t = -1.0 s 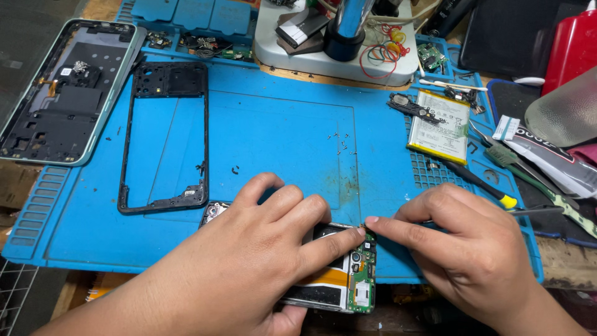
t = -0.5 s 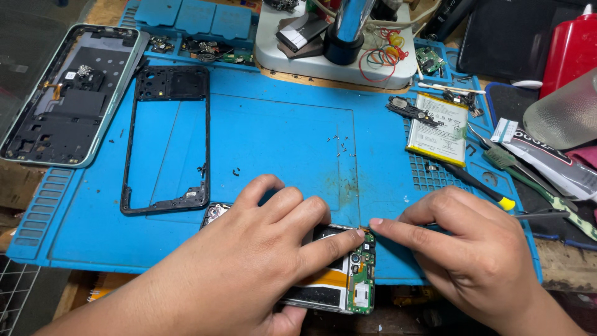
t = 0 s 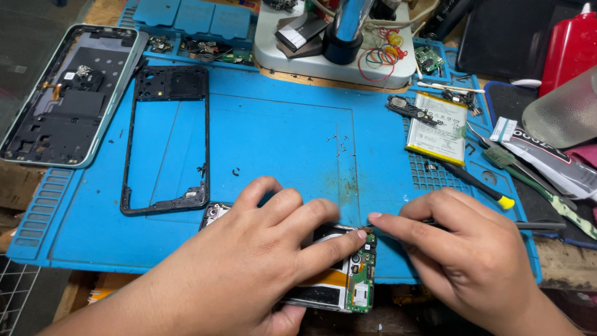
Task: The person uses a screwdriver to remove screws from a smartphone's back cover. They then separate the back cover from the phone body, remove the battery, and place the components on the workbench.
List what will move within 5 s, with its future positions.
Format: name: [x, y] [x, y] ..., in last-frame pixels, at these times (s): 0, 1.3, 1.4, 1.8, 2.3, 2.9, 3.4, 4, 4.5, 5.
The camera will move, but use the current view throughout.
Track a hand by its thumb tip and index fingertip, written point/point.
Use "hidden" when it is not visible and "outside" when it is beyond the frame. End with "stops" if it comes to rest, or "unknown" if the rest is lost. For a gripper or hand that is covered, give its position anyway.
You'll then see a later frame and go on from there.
metal utility knife: [535, 226] [544, 251] [540, 249] [543, 248] [542, 242] [540, 244] [536, 242] [538, 249] [540, 249] [536, 244]
right hand: [409, 244]/[380, 217] [406, 253]/[378, 222] [404, 253]/[377, 221] [404, 252]/[378, 221] [410, 251]/[381, 220] [407, 251]/[378, 221] [404, 250]/[377, 221] [408, 255]/[382, 225] [409, 253]/[384, 223] [402, 255]/[376, 224]

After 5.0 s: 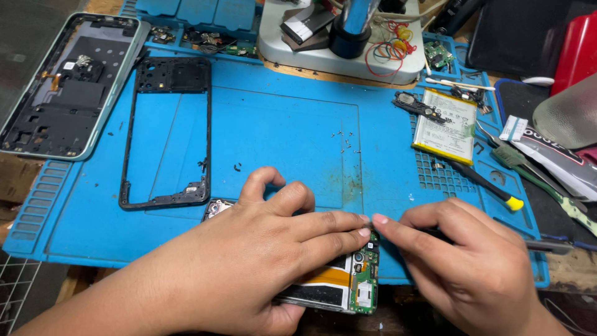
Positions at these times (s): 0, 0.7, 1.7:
metal utility knife: [547, 245] [563, 247] [492, 236]
green-handled brush tool: [543, 184] [543, 184] [557, 183]
right hand: [408, 253]/[383, 221] [420, 248]/[392, 219] [556, 196]/[556, 174]

